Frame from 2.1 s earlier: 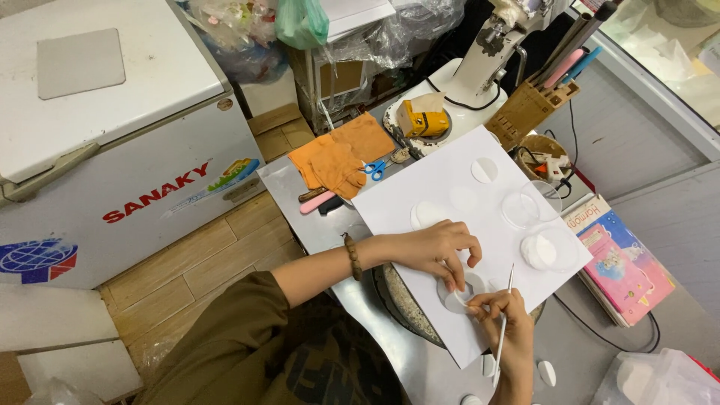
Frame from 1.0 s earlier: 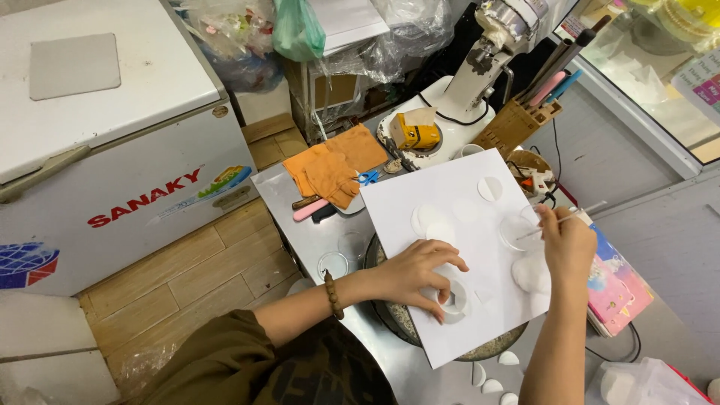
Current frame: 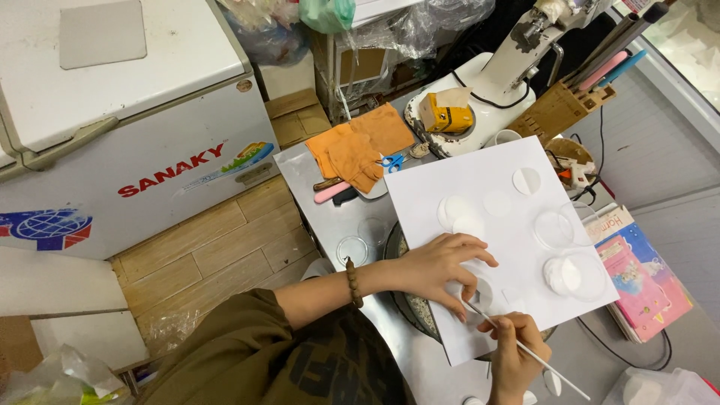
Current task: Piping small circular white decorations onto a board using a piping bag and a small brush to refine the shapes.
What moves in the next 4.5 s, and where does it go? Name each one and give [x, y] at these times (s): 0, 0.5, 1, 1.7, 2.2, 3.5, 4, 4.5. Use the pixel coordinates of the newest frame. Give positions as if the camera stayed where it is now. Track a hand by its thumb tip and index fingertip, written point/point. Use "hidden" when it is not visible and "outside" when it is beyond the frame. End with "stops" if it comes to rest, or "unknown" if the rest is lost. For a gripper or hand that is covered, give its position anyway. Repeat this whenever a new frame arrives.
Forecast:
thin white paintbrush: [529, 351] [536, 362] [537, 361] [543, 360] [534, 354] [544, 369] [501, 356] [498, 349]
thin white paper disc: hidden hidden hidden [465, 231] [489, 306] [502, 327] [465, 311] [462, 305]
left hand: [459, 324]/[455, 298] [459, 322]/[457, 300] [457, 320]/[460, 302] [464, 256]/[471, 219] [478, 284]/[491, 258] [469, 308]/[466, 297] [464, 298]/[446, 289] [459, 293]/[446, 288]
right hand: [506, 313]/[497, 323] [525, 330]/[513, 338] [525, 328]/[513, 336] [548, 359]/[533, 336] [514, 318]/[522, 319] [517, 332]/[539, 342] [478, 319]/[500, 332] [473, 314]/[492, 327]

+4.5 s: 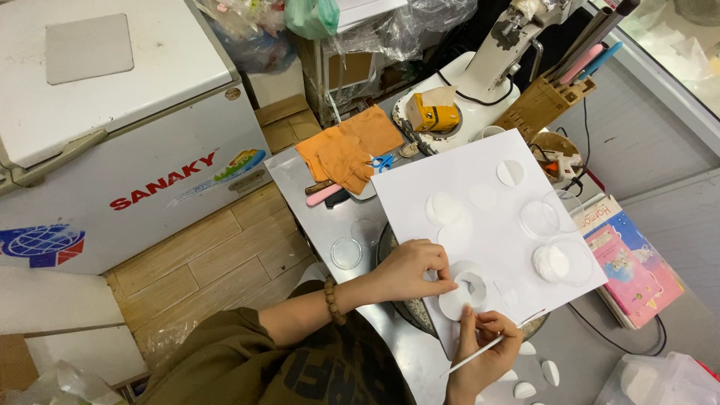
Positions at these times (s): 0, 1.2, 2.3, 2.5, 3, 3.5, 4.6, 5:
thin white paintbrush: [493, 343] [496, 332] [573, 190] [587, 193] [559, 327] [519, 324] [503, 348] [500, 343]
white paper flower of layered petals: [465, 288] [470, 292] [456, 289] [457, 289] [457, 289] [457, 289] [470, 273] [474, 275]
thin white paper disc: hidden hidden hidden hidden [444, 212] [489, 285] [477, 301] [471, 296]
left hand: [452, 289]/[440, 285] [462, 297]/[459, 294] [447, 305]/[439, 293] [447, 270]/[450, 242] [442, 233]/[446, 198] [474, 319]/[489, 275] [451, 294]/[438, 287] [465, 282]/[450, 278]
right hand: [468, 310]/[486, 322] [474, 303]/[493, 325] [553, 183]/[552, 195] [557, 189]/[560, 197] [542, 288]/[535, 279] [498, 292]/[506, 286] [492, 309]/[506, 327] [487, 300]/[504, 325]

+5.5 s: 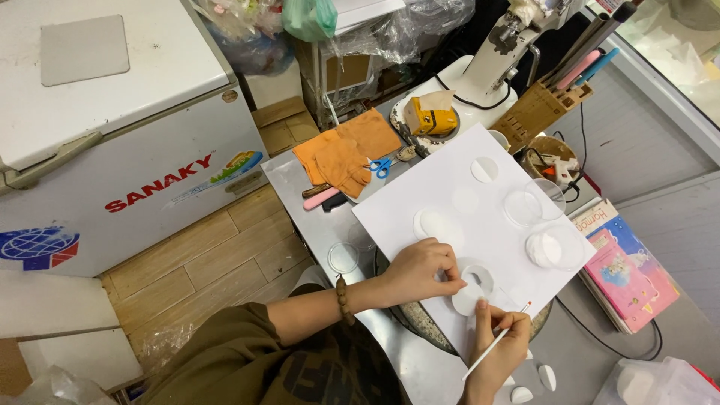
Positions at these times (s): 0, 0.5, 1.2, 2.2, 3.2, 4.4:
thin white paintbrush: [496, 341] [495, 338] [501, 329] [576, 194] [552, 333] [528, 324]
left hand: [461, 287]/[446, 284] [463, 292]/[449, 284] [469, 304]/[461, 288] [458, 304]/[449, 296] [463, 304]/[454, 295] [460, 302]/[456, 294]
right hand: [484, 301]/[498, 325] [482, 299]/[497, 322] [482, 300]/[501, 316] [555, 179]/[544, 191] [536, 312]/[519, 315] [497, 298]/[488, 302]

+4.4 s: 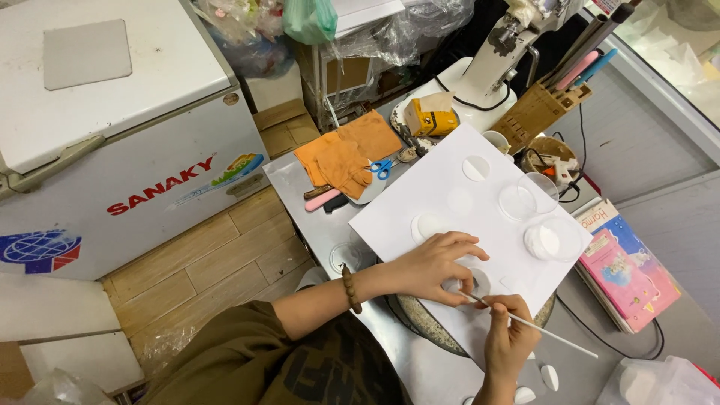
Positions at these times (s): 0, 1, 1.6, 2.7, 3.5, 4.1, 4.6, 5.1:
thin white paintbrush: [529, 324] [583, 233] [562, 342] [507, 332] [498, 329] [492, 323] [493, 325] [619, 283]
white paper flower of layered petals: [468, 283] [459, 290] [467, 288] [461, 285] [460, 282] [458, 283] [457, 284] [451, 290]
thin white paper disc: hidden [436, 231] [529, 305] [461, 308] [456, 304] [452, 299] [452, 297] hidden
left hand: [461, 303]/[456, 295] [436, 251]/[436, 215] [467, 314]/[470, 289] [455, 302]/[436, 299] [456, 298]/[443, 289] [452, 301]/[446, 290] [454, 296]/[448, 293] [456, 308]/[437, 300]
right hand: [497, 298]/[489, 303] [554, 217]/[556, 222] [530, 313]/[549, 327] [479, 304]/[507, 310] [472, 300]/[495, 307] [466, 297]/[485, 307] [469, 303]/[485, 307] [588, 251]/[587, 251]

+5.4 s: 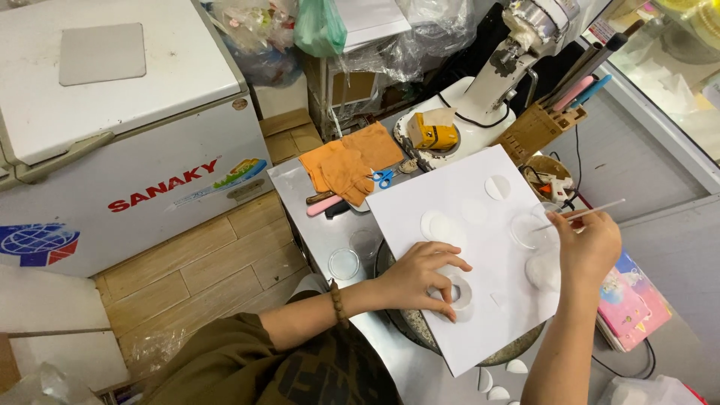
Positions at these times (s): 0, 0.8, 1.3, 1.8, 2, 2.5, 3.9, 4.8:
thin white paintbrush: [579, 215] [521, 346] [517, 339] [538, 349] [532, 345] [530, 347] [541, 359] [495, 341]
white paper flower of layered petals: [450, 296] [448, 290] [447, 290] [449, 293] [449, 288] [450, 290] [447, 269] [456, 294]
left hand: [451, 322]/[436, 305] [452, 325]/[438, 302] [450, 327]/[441, 302] [456, 303]/[447, 297] [453, 321]/[442, 305] [453, 321]/[441, 308] [450, 276]/[468, 256] [448, 260]/[478, 278]
right hand: [556, 214]/[572, 221] [483, 316]/[481, 319] [480, 309]/[478, 312] [507, 319]/[497, 323] [499, 318]/[491, 323] [498, 318]/[490, 321] [521, 328]/[505, 328] [473, 322]/[494, 310]

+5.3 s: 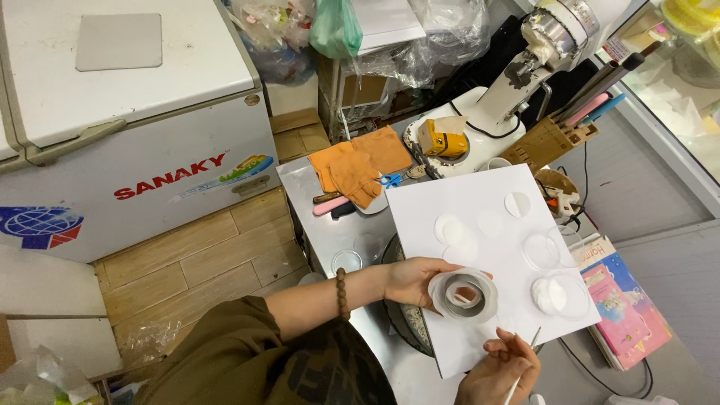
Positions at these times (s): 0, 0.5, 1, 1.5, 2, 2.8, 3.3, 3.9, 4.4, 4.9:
thin white paintbrush: [518, 378] [500, 374] [491, 371] [617, 266] [596, 340] [514, 351] [514, 338] [531, 385] [499, 359] [532, 375]
thin white paper disc: hidden hidden hidden hidden hidden [468, 247] [476, 257] [486, 273] [455, 332] [461, 352]
left hand: [456, 262]/[484, 280] [452, 232]/[486, 293] [468, 300]/[483, 282] [445, 290]/[459, 250] [451, 282]/[459, 252] [455, 265]/[466, 241] [474, 289]/[478, 263] [489, 273]/[486, 261] [455, 316]/[450, 310] [457, 327]/[457, 312]
right hand: [529, 360]/[516, 342] [503, 347]/[501, 340] [492, 344]/[492, 342] [604, 249]/[603, 268] [599, 326]/[576, 304] [492, 329]/[498, 323] [488, 312]/[495, 322] [502, 354]/[516, 361] [473, 330]/[489, 352] [489, 361]/[510, 376]

